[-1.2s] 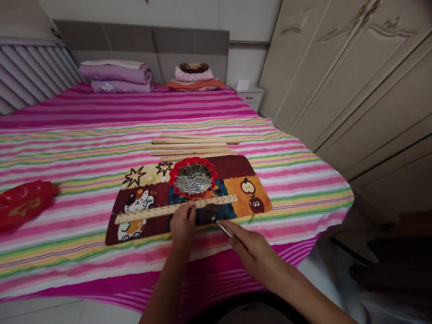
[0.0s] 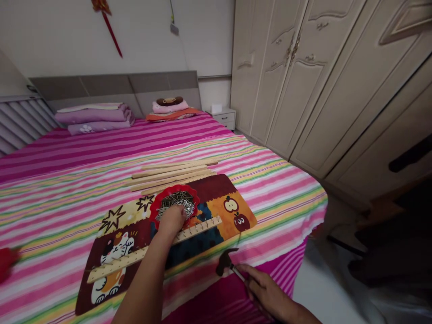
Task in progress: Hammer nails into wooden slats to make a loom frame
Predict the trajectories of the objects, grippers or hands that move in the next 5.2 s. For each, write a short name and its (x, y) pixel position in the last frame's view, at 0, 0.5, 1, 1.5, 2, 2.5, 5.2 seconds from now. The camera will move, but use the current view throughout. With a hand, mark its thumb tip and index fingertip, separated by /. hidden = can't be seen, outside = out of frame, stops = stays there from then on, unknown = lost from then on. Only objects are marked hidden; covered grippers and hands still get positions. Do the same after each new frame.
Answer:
wooden slat studded with nails: (159, 248) (159, 248) (159, 248) (159, 248) (159, 248) (159, 248) (179, 245)
small steel nail: hidden hidden (165, 217) (165, 241) (169, 238) (171, 239) hidden
left hand: (183, 216)/(185, 219) (178, 214)/(180, 217) (167, 224)/(164, 217) (165, 243)/(162, 238) (167, 241)/(167, 237) (171, 242)/(170, 241) (113, 278)/(118, 268)
right hand: (243, 280)/(234, 267) (243, 280)/(233, 267) (242, 277)/(234, 265) (242, 279)/(235, 265) (243, 279)/(236, 266) (242, 287)/(232, 271) (248, 287)/(240, 271)

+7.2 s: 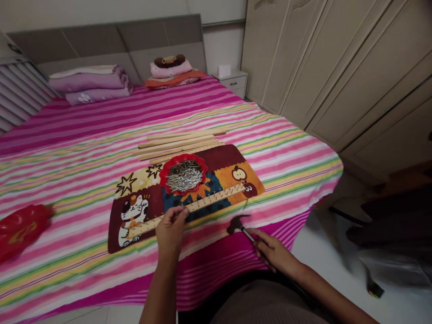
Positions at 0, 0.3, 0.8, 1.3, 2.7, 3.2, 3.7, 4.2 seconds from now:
claw hammer: (248, 235) (247, 235) (243, 235) (206, 215) (246, 233) stops
small steel nail: hidden hidden hidden hidden hidden (174, 201) (180, 210) (184, 210)
left hand: (187, 208)/(185, 209) (189, 207)/(187, 207) (190, 211)/(191, 208) (190, 213)/(193, 210) (173, 184)/(176, 186) (172, 206)/(171, 199) (180, 211)/(178, 210) (183, 211)/(182, 212)
right hand: (254, 240)/(245, 229) (254, 241)/(246, 229) (249, 243)/(240, 230) (217, 224)/(201, 208) (251, 237)/(243, 227) stops

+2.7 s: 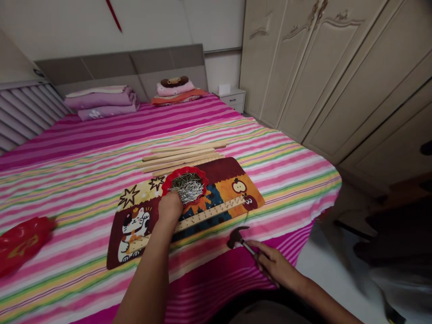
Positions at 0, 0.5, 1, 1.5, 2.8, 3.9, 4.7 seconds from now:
small steel nail: hidden (176, 214) (181, 224) (185, 223) hidden hidden hidden
small steel nail: hidden hidden hidden hidden hidden (168, 217) (177, 225)
left hand: (175, 197)/(177, 198) (174, 220)/(173, 212) (181, 224)/(179, 223) (184, 225)/(183, 225) (175, 203)/(177, 201) (168, 221)/(164, 215) (177, 227)/(176, 226)

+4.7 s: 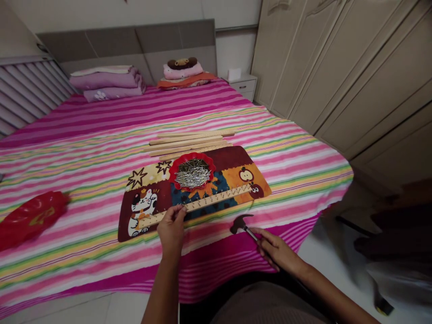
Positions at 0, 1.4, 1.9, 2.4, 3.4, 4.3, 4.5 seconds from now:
claw hammer: (252, 234) (237, 238) (251, 233) (252, 233) (253, 233) (213, 223) (193, 214)
small steel nail: hidden hidden hidden (179, 175) (178, 209) stops
left hand: (184, 208)/(183, 207) (186, 212)/(187, 208) (179, 182)/(182, 182) (180, 179)/(180, 177) (178, 210)/(176, 209) (179, 213)/(180, 210) (179, 214)/(181, 212)
right hand: (257, 239)/(249, 229) (245, 245)/(230, 231) (258, 237)/(250, 227) (258, 237)/(250, 227) (258, 238)/(250, 228) (222, 231)/(205, 217) (203, 224)/(188, 209)

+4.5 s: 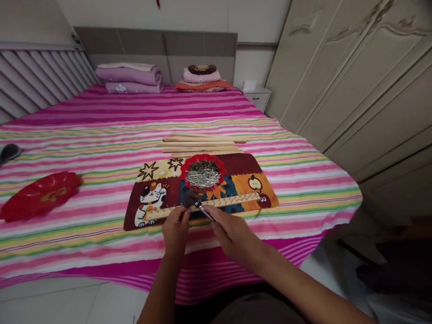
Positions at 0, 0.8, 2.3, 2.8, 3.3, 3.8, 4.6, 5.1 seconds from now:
claw hammer: (205, 212) (255, 241) (255, 242) (255, 242) (243, 239) (196, 218) (254, 241) (254, 241)
left hand: (187, 211)/(189, 210) (192, 185)/(194, 185) (174, 208)/(170, 206) (181, 207)/(177, 208) (182, 211)/(181, 211) (181, 213)/(182, 214) (195, 184)/(198, 184) (193, 180)/(194, 181)
right hand: (214, 223)/(200, 206) (260, 247)/(252, 235) (259, 247)/(251, 235) (260, 246)/(252, 235) (250, 248)/(238, 233) (205, 230)/(190, 214) (262, 246)/(252, 234) (261, 246)/(252, 234)

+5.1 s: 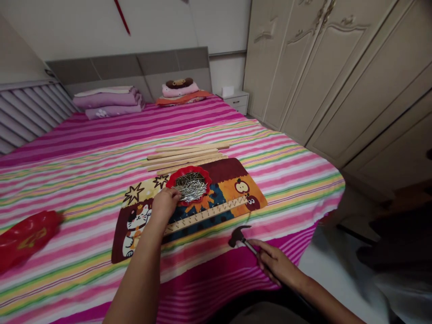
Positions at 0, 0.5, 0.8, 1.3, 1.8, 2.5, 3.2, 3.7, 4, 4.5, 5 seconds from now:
claw hammer: (249, 247) (250, 247) (250, 246) (250, 247) (250, 248) (216, 249) (200, 252) (251, 247) stops
small steel nail: hidden (174, 190) (175, 190) (155, 199) (160, 230) (163, 230) (164, 231) hidden hidden hidden hidden
small steel nail: hidden hidden hidden hidden hidden hidden hidden hidden hidden (177, 190) (152, 223)
left hand: (179, 195)/(180, 197) (176, 190)/(173, 190) (175, 191)/(173, 190) (154, 198)/(149, 197) (159, 231)/(157, 230) (162, 234)/(163, 232) (163, 235)/(165, 233) (169, 208)/(171, 205) (180, 198)/(182, 199) (179, 191)/(179, 188) (151, 228)/(148, 220)
right hand: (256, 252)/(247, 240) (255, 251)/(247, 239) (255, 251)/(247, 239) (255, 252)/(248, 240) (255, 253)/(249, 241) (226, 258)/(212, 243) (210, 258)/(191, 245) (257, 252)/(248, 240) stops

